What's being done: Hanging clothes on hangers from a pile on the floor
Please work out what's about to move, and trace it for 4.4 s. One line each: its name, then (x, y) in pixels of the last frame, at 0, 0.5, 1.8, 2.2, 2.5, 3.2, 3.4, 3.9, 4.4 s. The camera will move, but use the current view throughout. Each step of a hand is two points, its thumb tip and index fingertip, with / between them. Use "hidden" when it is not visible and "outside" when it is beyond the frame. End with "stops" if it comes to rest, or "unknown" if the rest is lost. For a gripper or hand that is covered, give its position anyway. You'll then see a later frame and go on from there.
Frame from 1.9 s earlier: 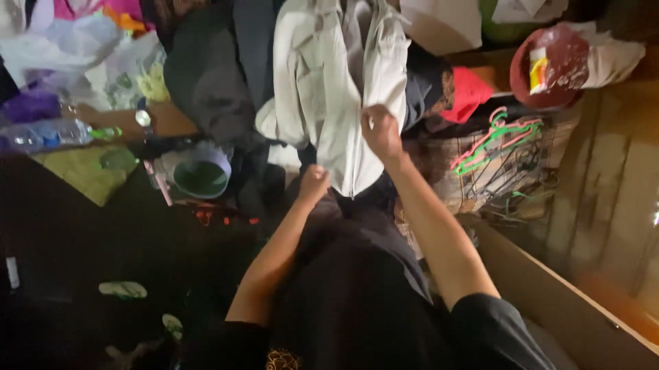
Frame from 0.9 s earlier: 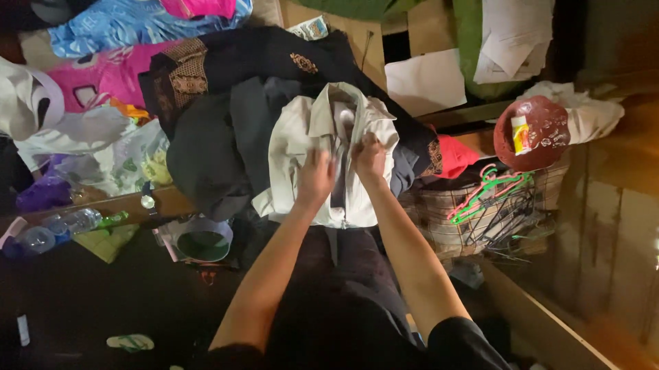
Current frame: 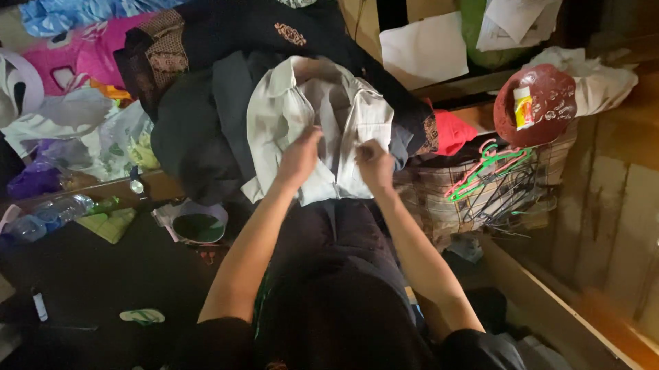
light grey zip-up jacket: (321, 132) (321, 131) (319, 140) (319, 138) (318, 136) (333, 146) (331, 145) (311, 192) (313, 211)
left hand: (312, 138)/(314, 127) (307, 129)/(309, 125) (346, 200)/(340, 203) (337, 192)/(334, 195) (284, 141)/(265, 133) (309, 112)/(295, 103) (292, 122)/(290, 117) (257, 196)/(255, 192) (262, 177)/(255, 163)
right hand: (358, 148)/(360, 149) (348, 159)/(350, 158) (343, 139)/(342, 151) (352, 130)/(354, 140) (378, 116)/(403, 101) (373, 168)/(371, 160) (384, 159)/(385, 149) (347, 151)/(351, 140) (380, 184)/(382, 182)

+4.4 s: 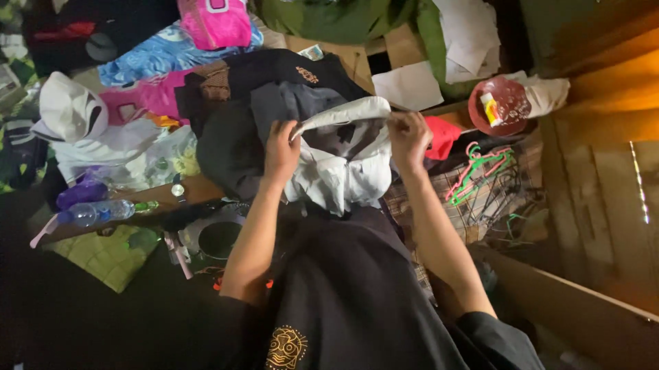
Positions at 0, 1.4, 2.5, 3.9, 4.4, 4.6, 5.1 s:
light grey zip-up jacket: (340, 156) (411, 213) (451, 239) (496, 217) (486, 221) (494, 219) (449, 219)
grey plastic hanger: hidden hidden hidden (487, 246) (459, 266) (473, 284) (532, 286)
left hand: (298, 136)/(294, 122) (429, 209)/(421, 210) (451, 230)/(439, 233) (497, 219)/(488, 216) (477, 211)/(467, 216) (482, 206)/(471, 209) (428, 232)/(437, 211)
right hand: (390, 123)/(391, 117) (433, 200)/(436, 196) (454, 250)/(449, 251) (472, 242)/(477, 244) (456, 268)/(455, 271) (468, 270)/(466, 272) (532, 289)/(529, 281)

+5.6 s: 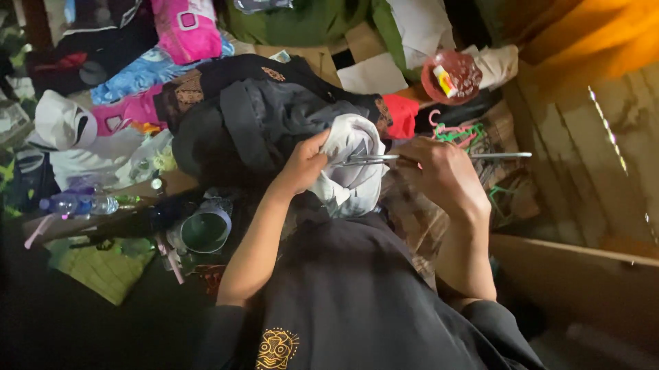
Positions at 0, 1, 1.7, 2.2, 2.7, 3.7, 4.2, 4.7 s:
light grey zip-up jacket: (350, 166) (342, 154) (354, 145) (357, 156) (352, 167) (364, 167) (346, 156) (339, 152)
grey plastic hanger: (427, 157) (359, 94) (336, 142) (349, 138) (354, 134) (378, 121) (373, 116) (358, 128)
left hand: (327, 158)/(336, 131) (314, 127)/(312, 117) (315, 158)/(309, 153) (329, 154)/(331, 148) (349, 137)/(349, 130) (351, 140)/(357, 117) (333, 102)/(337, 112) (330, 119)/(338, 111)
right hand: (402, 168)/(396, 152) (364, 139)/(361, 126) (399, 112)/(397, 99) (427, 90)/(426, 80) (349, 139)/(352, 135) (410, 106)/(412, 118) (388, 115)/(386, 113) (368, 129)/(370, 119)

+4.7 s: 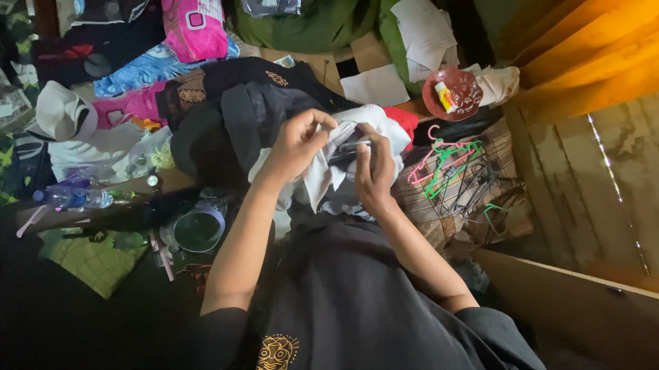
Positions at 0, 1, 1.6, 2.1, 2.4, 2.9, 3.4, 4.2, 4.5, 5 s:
light grey zip-up jacket: (332, 166) (335, 169) (328, 182) (326, 181) (327, 176) (326, 178) (321, 171) (328, 179) (332, 186) (338, 191)
grey plastic hanger: (352, 144) (348, 138) (333, 144) (326, 139) (326, 133) (325, 138) (327, 118) (334, 138) stops
left hand: (325, 133)/(332, 125) (344, 140)/(338, 137) (337, 151)/(320, 145) (316, 153)/(313, 138) (312, 151)/(311, 127) (318, 145)/(318, 134) (310, 148)/(294, 135) (324, 162)/(331, 150) (338, 168)/(330, 168) (338, 169)/(331, 161)
right hand: (362, 145)/(364, 135) (351, 137)/(351, 130) (349, 157)/(334, 136) (340, 137)/(339, 131) (342, 135)/(342, 132) (330, 139)/(331, 135) (344, 114)/(340, 114) (342, 136)/(338, 131) (345, 150)/(337, 143) (345, 139)/(341, 133)

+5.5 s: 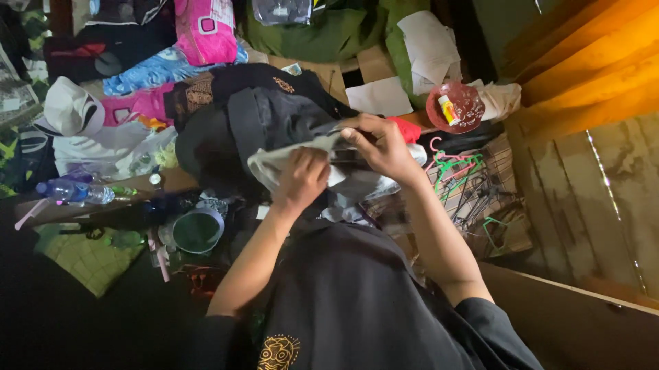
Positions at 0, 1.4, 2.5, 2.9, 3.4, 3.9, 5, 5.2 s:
light grey zip-up jacket: (342, 177) (333, 175) (318, 145) (312, 152) (309, 147) (309, 146) (311, 153) (316, 143)
grey plastic hanger: (338, 138) (339, 121) (286, 96) (285, 97) (260, 84) (261, 85) (343, 85) (351, 75)
left hand: (324, 158)/(321, 152) (336, 149)/(322, 115) (283, 109)/(275, 105) (281, 114)/(272, 105) (255, 102)/(248, 95) (257, 103)/(247, 103) (286, 145)/(274, 137) (318, 174)/(313, 170)
right hand: (345, 135)/(341, 129) (352, 115)/(347, 116) (375, 123)/(386, 114) (399, 118)/(412, 113) (398, 169)/(398, 168) (385, 137)/(388, 127) (342, 101)/(360, 108) (350, 89)/(374, 100)

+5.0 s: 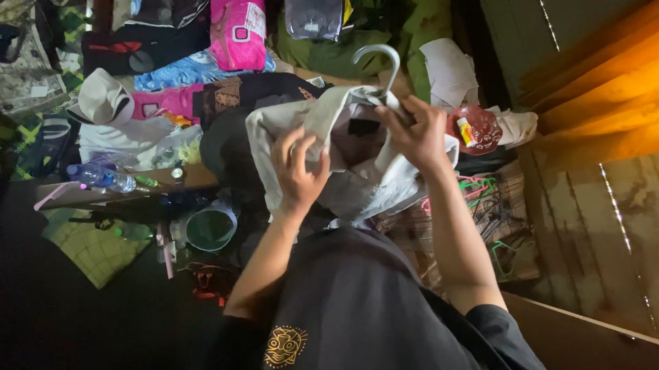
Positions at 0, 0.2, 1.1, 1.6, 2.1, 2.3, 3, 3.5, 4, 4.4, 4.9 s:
light grey zip-up jacket: (345, 156) (345, 149) (346, 157) (346, 152) (342, 150) (345, 149) (344, 151) (349, 149) (357, 169) (361, 173) (378, 175)
grey plastic hanger: (383, 95) (392, 86) (384, 102) (382, 95) (383, 89) (381, 87) (380, 90) (389, 89) (375, 116) (387, 116) (412, 128)
left hand: (322, 146)/(312, 138) (340, 181)/(335, 177) (345, 167)/(345, 172) (331, 175)/(334, 177) (319, 160)/(322, 159) (337, 167)/(336, 170) (345, 170)/(343, 174) (357, 177)/(357, 183) (346, 126)/(346, 111) (345, 135)/(359, 118) (315, 150)/(299, 133)
right hand: (381, 110)/(396, 118) (390, 99)/(411, 111) (380, 111)/(390, 108) (378, 106)/(400, 120) (376, 98)/(388, 93) (375, 99)/(388, 100) (374, 103)/(391, 107) (382, 103)/(402, 112) (376, 131)/(385, 122) (398, 104)/(399, 122) (432, 101)/(446, 123)

